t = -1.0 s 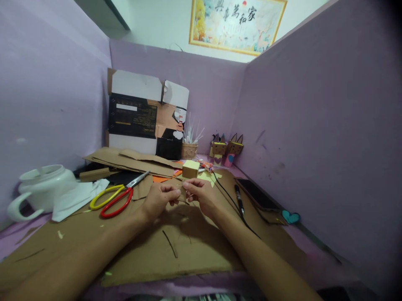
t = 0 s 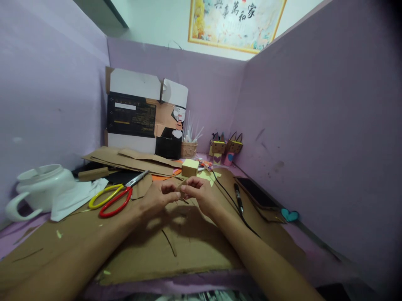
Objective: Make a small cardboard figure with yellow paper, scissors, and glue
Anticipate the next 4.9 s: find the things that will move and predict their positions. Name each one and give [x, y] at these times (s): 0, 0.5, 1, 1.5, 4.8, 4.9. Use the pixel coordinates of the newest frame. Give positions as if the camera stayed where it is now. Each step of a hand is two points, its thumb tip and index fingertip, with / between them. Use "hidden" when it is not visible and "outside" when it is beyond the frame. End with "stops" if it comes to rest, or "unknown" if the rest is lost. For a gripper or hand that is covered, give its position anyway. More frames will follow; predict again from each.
red and yellow handled scissors: [121, 192] [121, 192] [121, 192] [121, 192] [162, 189] [162, 189]
small brown cardboard piece: [181, 189] [178, 188] [179, 190] [178, 192] [191, 178] [192, 178]
left hand: [182, 195]/[182, 198] [176, 189]/[175, 190] [178, 193]/[177, 194] [177, 191]/[176, 195] [160, 193]/[171, 185] [161, 195]/[172, 185]
right hand: [181, 188]/[184, 189] [181, 196]/[181, 194] [178, 196]/[180, 197] [176, 197]/[177, 194] [188, 183]/[187, 185] [187, 183]/[186, 184]

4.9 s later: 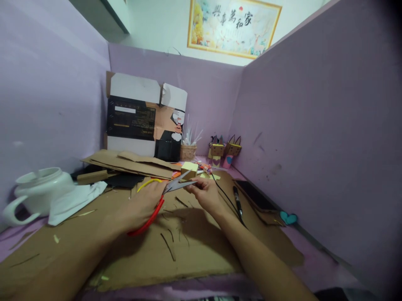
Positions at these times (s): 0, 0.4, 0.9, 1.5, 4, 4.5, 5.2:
red and yellow handled scissors: [161, 192] [163, 193] [163, 194] [162, 194] [118, 195] [115, 209] [115, 209]
small brown cardboard piece: [191, 181] [190, 184] [190, 185] [190, 185] [182, 191] [180, 195] [177, 190]
left hand: [160, 198]/[172, 188] [159, 198]/[172, 188] [161, 198]/[173, 187] [158, 198]/[170, 190] [125, 194]/[114, 195] [148, 186]/[147, 185] [176, 195]/[173, 194]
right hand: [186, 186]/[185, 186] [184, 188]/[183, 186] [183, 189]/[182, 188] [184, 190]/[183, 189] [183, 195]/[184, 195] [181, 199]/[181, 200] [182, 193]/[183, 189]

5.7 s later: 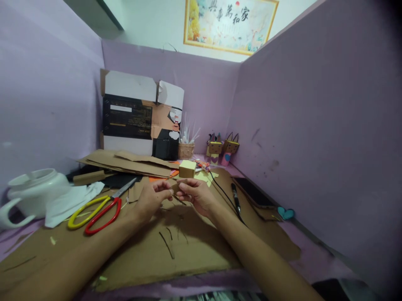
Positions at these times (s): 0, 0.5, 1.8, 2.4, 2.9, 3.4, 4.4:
red and yellow handled scissors: [108, 204] [108, 204] [111, 202] [107, 174] [137, 184] [166, 194] [167, 193]
small brown cardboard piece: [175, 188] [176, 188] [186, 177] [190, 176] [193, 174] [192, 178] [191, 178]
left hand: [175, 192]/[171, 192] [177, 194]/[174, 193] [110, 200]/[111, 198] [118, 175]/[113, 171] unknown
right hand: [180, 186]/[178, 183] [179, 186]/[178, 184] [183, 184]/[191, 186] [188, 179]/[190, 180] [192, 175]/[194, 176] [189, 178]/[191, 178] [188, 179]/[190, 179]

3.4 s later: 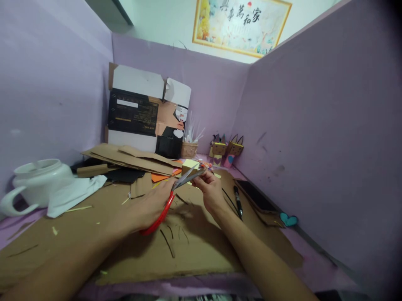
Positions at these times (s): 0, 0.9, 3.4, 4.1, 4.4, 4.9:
red and yellow handled scissors: [171, 191] [171, 191] [119, 187] [111, 191] stops
small brown cardboard piece: [196, 177] [195, 178] [184, 185] [178, 188] [178, 189] [180, 191]
left hand: [173, 195]/[177, 190] [169, 193]/[178, 187] [142, 175]/[136, 179] [177, 190]/[173, 190] [175, 191]/[172, 192] [180, 192]/[174, 194]
right hand: [193, 177]/[195, 177] [192, 179]/[194, 179] [184, 187]/[186, 186] [178, 191]/[178, 189] [178, 189]/[180, 190] [179, 188]/[183, 190]

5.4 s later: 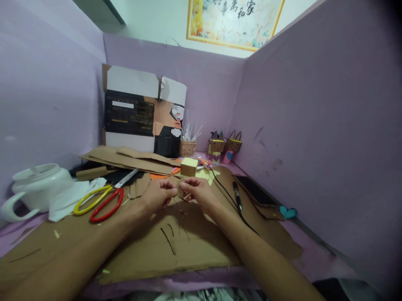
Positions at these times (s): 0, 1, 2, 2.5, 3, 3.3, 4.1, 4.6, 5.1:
small brown cardboard piece: [180, 190] [160, 167] [167, 173] [161, 167] [160, 172] [157, 168] [179, 178] [186, 183] [186, 185]
small blue packet: hidden [185, 185] [218, 160] hidden hidden hidden hidden hidden hidden
left hand: [179, 191]/[175, 192] [161, 173]/[157, 175] [167, 178]/[162, 180] [162, 173]/[157, 175] [161, 176]/[156, 177] [157, 172]/[152, 174] [182, 182]/[176, 184] [188, 186]/[183, 188] [187, 187]/[182, 190]
right hand: [180, 183]/[180, 187] [189, 188]/[188, 192] [220, 163]/[217, 162] [166, 227]/[175, 204] [200, 189]/[194, 186] [191, 191]/[189, 190] [184, 175]/[185, 174] [185, 177]/[186, 185] [186, 180]/[187, 185]

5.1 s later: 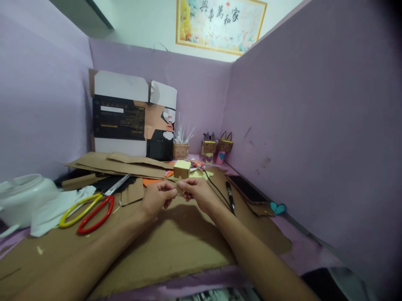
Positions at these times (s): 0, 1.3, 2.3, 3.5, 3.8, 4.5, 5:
left hand: [179, 191]/[174, 193] [180, 193]/[174, 195] [175, 190]/[173, 196] [179, 196]/[174, 200] [177, 196]/[174, 201] [178, 194]/[173, 199] [178, 193]/[180, 186]
right hand: [177, 184]/[179, 189] [182, 177]/[183, 186] [179, 190]/[180, 193] [179, 188]/[180, 185] [179, 189]/[180, 185] [176, 189]/[178, 190] [178, 196]/[178, 193]

